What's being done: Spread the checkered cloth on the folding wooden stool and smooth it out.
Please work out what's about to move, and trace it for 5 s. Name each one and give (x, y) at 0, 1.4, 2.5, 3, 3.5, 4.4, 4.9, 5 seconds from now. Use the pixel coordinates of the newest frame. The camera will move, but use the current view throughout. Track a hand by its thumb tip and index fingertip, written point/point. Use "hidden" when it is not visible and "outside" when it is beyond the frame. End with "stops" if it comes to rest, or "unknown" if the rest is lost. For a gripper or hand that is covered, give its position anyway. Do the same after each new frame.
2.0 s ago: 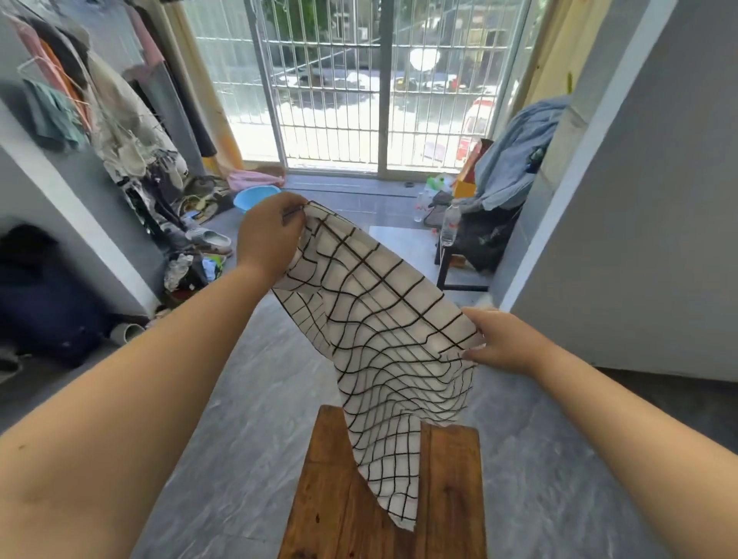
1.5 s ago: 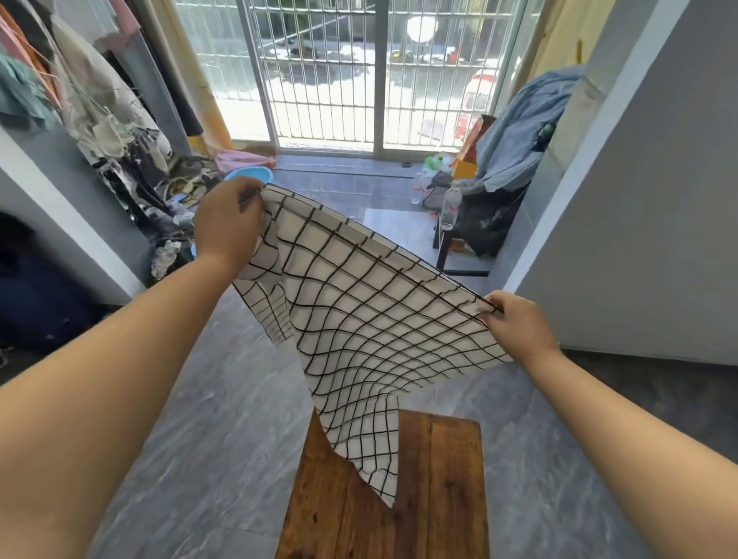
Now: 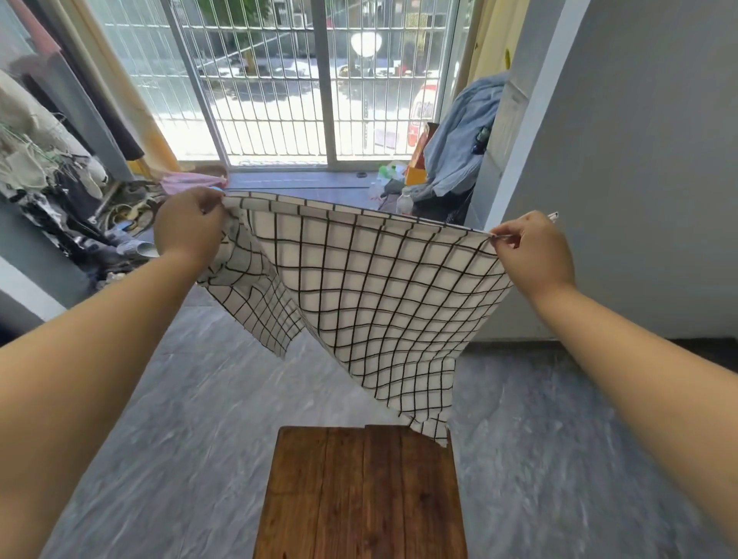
white checkered cloth: (369, 294) (349, 478) outside outside outside outside outside outside
left hand: (218, 201)/(223, 191) (230, 470)/(233, 462) outside outside outside outside outside outside
right hand: (492, 234)/(489, 232) (503, 505)/(498, 506) outside outside outside outside outside outside

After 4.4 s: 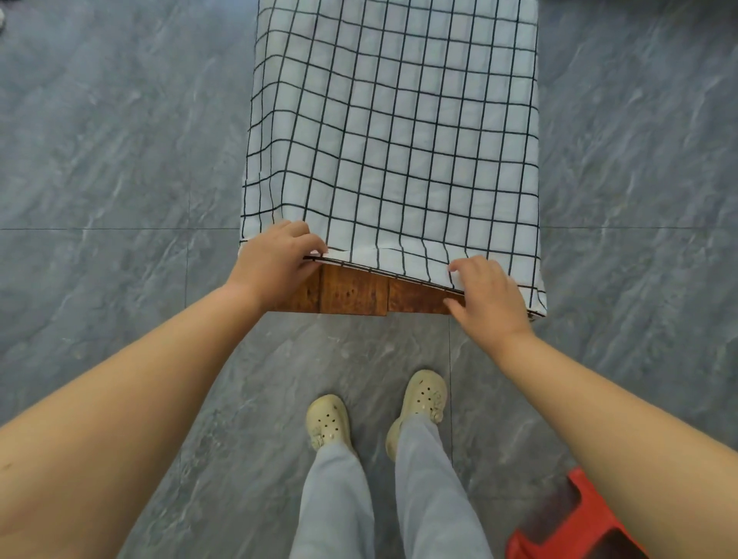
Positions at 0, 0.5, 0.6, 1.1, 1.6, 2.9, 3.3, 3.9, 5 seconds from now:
white checkered cloth: (394, 127) (389, 157) (388, 166) (387, 223) (394, 235) (388, 155) (390, 136) (399, 121) (396, 121)
left hand: (313, 259)/(319, 250) (304, 296)/(309, 290) (303, 310)/(310, 302) (322, 373)/(326, 364) (347, 385)/(340, 337) (336, 171)/(314, 89) (356, 124)/(331, 75) (393, 84)/(374, 47) (402, 37)/(384, 0)
right hand: (448, 299)/(452, 272) (460, 313)/(454, 306) (461, 325)/(454, 317) (466, 376)/(457, 370) (477, 378)/(471, 355) (443, 199)/(473, 124) (451, 122)/(476, 97) outside (494, 3)/outside

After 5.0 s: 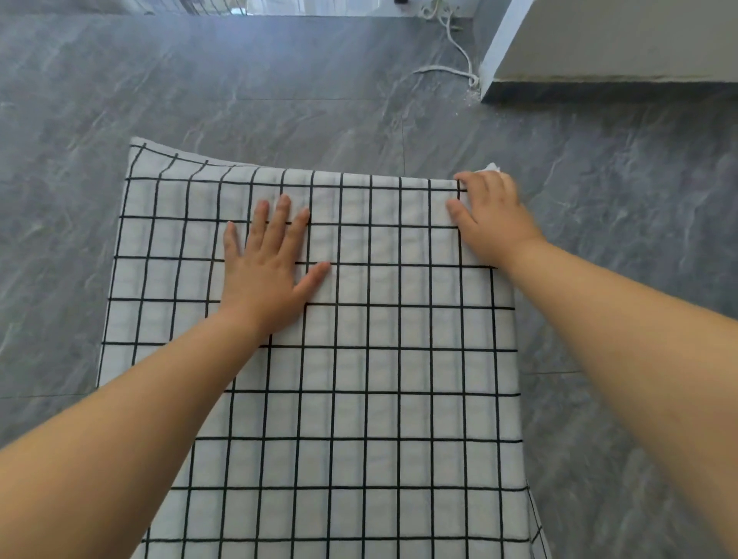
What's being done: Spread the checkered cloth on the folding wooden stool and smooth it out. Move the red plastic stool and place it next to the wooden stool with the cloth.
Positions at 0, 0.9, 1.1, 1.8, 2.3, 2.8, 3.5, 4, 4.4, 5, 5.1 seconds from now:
white checkered cloth: (323, 363) (321, 370) (326, 366) (330, 389) (312, 390) (306, 434) (300, 473) (417, 416) stops
left hand: (325, 260)/(299, 205) (228, 272)/(198, 222) (187, 278)/(155, 237) (217, 377)/(204, 312) (302, 464)/(297, 396) outside/(397, 557) outside outside unknown
right hand: (453, 200)/(459, 177) (448, 236)/(469, 195) (402, 242)/(422, 192) (238, 310)/(250, 250) (365, 446)/(396, 388) outside outside outside unknown

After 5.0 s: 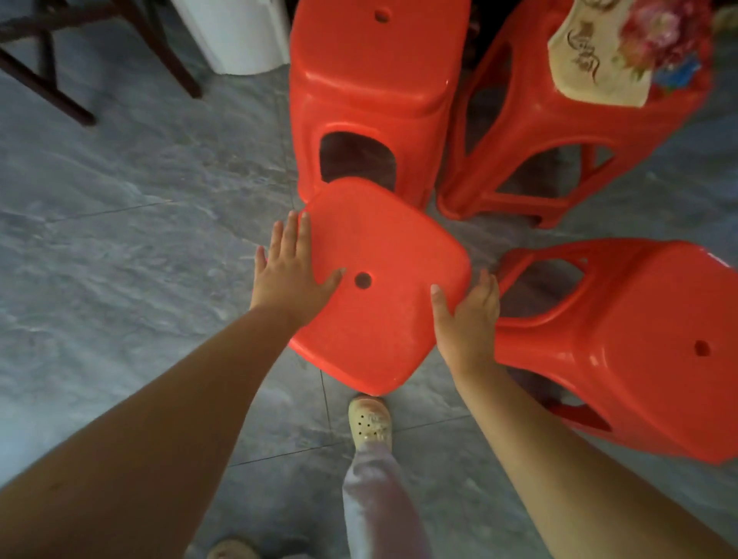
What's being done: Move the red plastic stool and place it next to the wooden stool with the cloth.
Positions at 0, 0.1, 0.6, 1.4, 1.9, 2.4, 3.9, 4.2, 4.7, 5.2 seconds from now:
plain red plastic stool: (371, 282) (368, 283) (352, 285) outside outside outside hidden hidden outside outside
plain red plastic stool: (378, 63) (378, 63) (378, 63) hidden hidden hidden (384, 46) (375, 47) outside hidden
left hand: (341, 267)/(299, 212) (348, 271)/(299, 213) (319, 269)/(255, 227) outside outside outside (338, 32)/outside (330, 28)/(293, 9) outside unknown
right hand: (434, 287)/(485, 274) (426, 293)/(480, 283) (379, 302)/(433, 287) outside outside outside (407, 46)/(465, 13) (395, 45)/(459, 11) outside unknown

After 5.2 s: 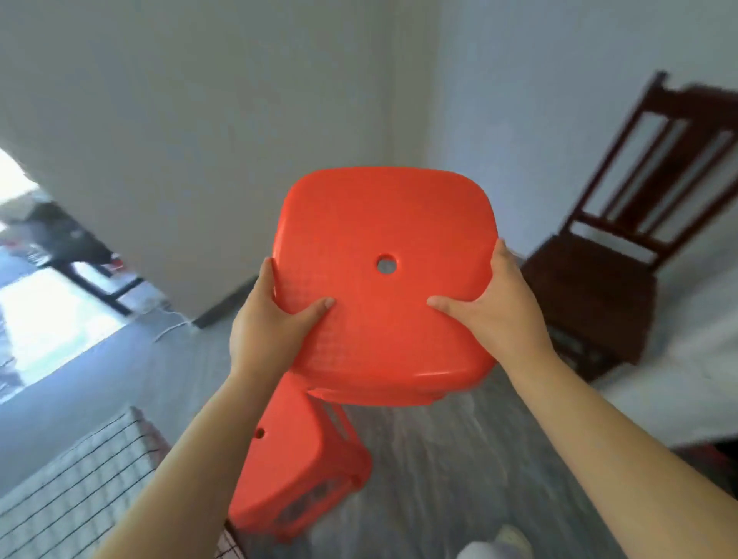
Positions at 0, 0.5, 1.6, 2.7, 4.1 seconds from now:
plain red plastic stool: (386, 267) (222, 156) outside outside outside
left hand: (333, 296)/(269, 252) (189, 199)/(100, 193) outside outside outside
right hand: (423, 300)/(492, 234) (270, 171)/(290, 110) outside outside outside

